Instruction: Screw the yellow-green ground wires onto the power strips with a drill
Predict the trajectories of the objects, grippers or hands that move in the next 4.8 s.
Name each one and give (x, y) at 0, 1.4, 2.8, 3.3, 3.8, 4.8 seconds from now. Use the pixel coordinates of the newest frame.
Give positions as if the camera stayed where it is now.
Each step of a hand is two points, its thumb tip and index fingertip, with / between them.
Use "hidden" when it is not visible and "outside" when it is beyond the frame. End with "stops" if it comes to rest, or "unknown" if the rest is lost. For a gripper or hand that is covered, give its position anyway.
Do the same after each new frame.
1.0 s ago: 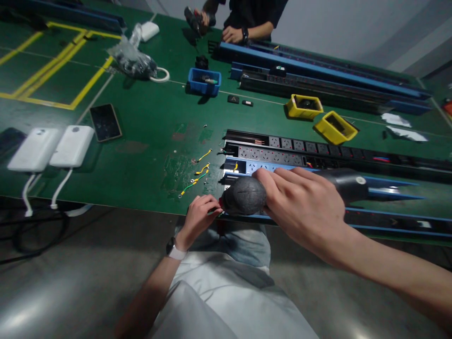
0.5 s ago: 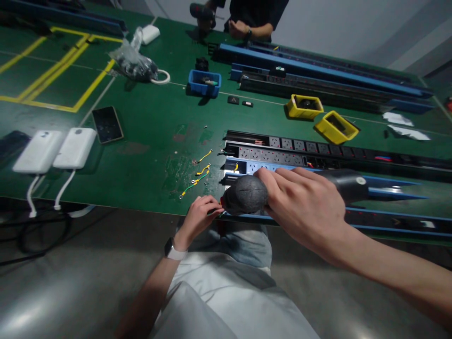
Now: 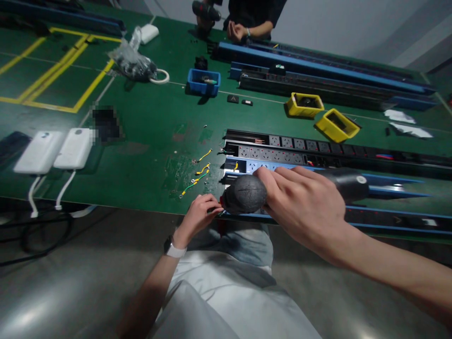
left hand: (223, 209)/(222, 208) (210, 211)/(220, 210) (209, 215)/(213, 211) (211, 213)/(211, 212) (213, 212)/(215, 208) (215, 210)/(212, 210)

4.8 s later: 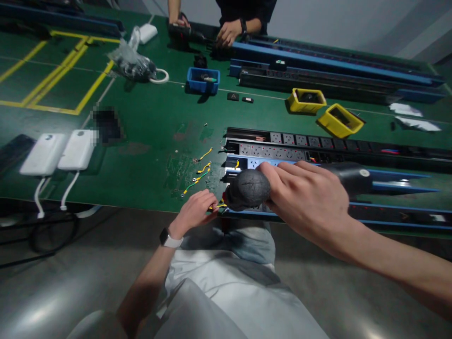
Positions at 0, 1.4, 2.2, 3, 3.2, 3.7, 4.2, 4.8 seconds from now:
black cordless drill: (256, 187) (254, 188) (254, 188) (254, 191) (252, 196) (253, 196) (253, 193) (257, 199)
right hand: (270, 181)/(268, 179) (269, 181)/(265, 178) (266, 182)/(264, 176) (268, 182)/(264, 179) (267, 181)/(265, 185) (267, 182)/(265, 184) (266, 179)/(261, 171) (277, 181)/(259, 173)

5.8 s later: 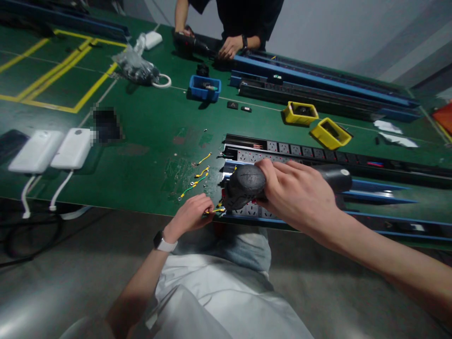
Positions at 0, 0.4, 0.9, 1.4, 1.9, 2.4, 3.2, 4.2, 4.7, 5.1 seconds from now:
black cordless drill: (251, 182) (254, 184) (255, 185) (254, 192) (256, 191) (255, 193) (255, 192) (253, 197) (255, 197) (262, 212)
right hand: (264, 181)/(262, 170) (270, 181)/(268, 173) (271, 183)/(267, 177) (268, 185)/(266, 183) (271, 187)/(268, 183) (268, 187)/(266, 183) (269, 186)/(266, 184) (266, 187)/(265, 186) stops

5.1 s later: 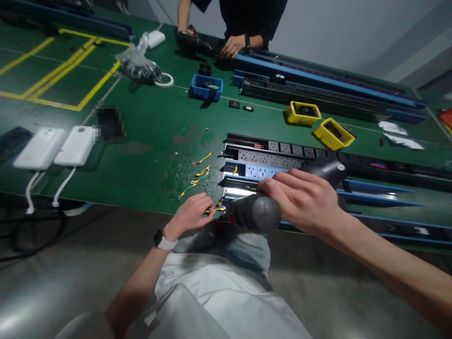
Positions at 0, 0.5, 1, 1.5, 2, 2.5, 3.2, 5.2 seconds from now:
black cordless drill: (261, 211) (268, 215) (268, 212) (265, 211) (264, 215) (269, 214) (272, 225) hidden
right hand: (266, 188)/(266, 188) (271, 182)/(266, 181) (270, 184)/(269, 183) (269, 184)/(267, 182) (264, 182)/(262, 180) (267, 180)/(265, 179) (274, 191)/(269, 191) unknown

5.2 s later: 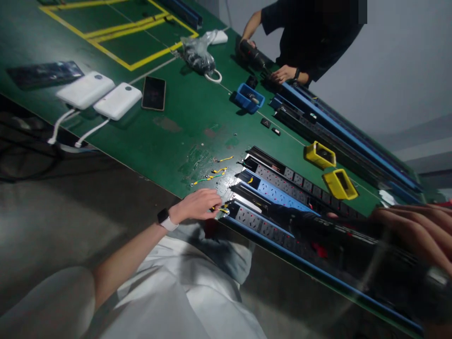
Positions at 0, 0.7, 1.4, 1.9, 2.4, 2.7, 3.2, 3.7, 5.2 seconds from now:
black cordless drill: hidden hidden hidden (334, 274) (311, 259) (315, 260) (315, 260) (328, 261) (312, 242)
yellow-green ground wire: (203, 180) (203, 180) (203, 180) (203, 180) (203, 180) (203, 180) (203, 180) (203, 180) (229, 195)
left hand: (216, 209)/(215, 209) (219, 187)/(225, 182) (236, 195)/(233, 193) (247, 210)/(243, 204) (249, 208)/(241, 200) (245, 210)/(238, 203) (249, 212)/(241, 208) (245, 219)/(247, 219) (234, 194)/(235, 194)

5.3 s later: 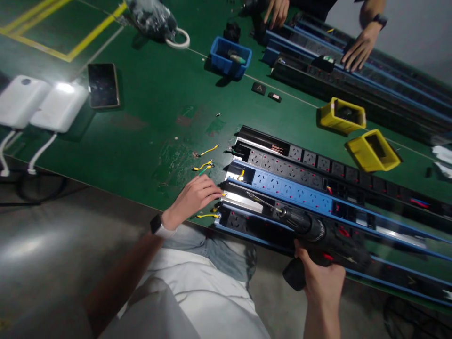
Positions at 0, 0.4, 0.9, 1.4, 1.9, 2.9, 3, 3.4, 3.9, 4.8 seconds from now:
black cordless drill: (332, 241) (336, 240) (329, 220) (321, 215) (302, 200) (266, 183) (265, 182) (266, 182) (273, 184) (273, 176)
yellow-green ground wire: (220, 194) (218, 194) (215, 193) (213, 192) (214, 196) (218, 204) stops
right hand: (294, 240)/(309, 235) (298, 238)/(315, 231) (299, 225)/(319, 221) (298, 223)/(321, 215) (294, 202)/(312, 203) (289, 199)/(287, 185) (289, 201)/(287, 185) (291, 201)/(291, 186) (296, 201)/(296, 184) (291, 194)/(299, 180)

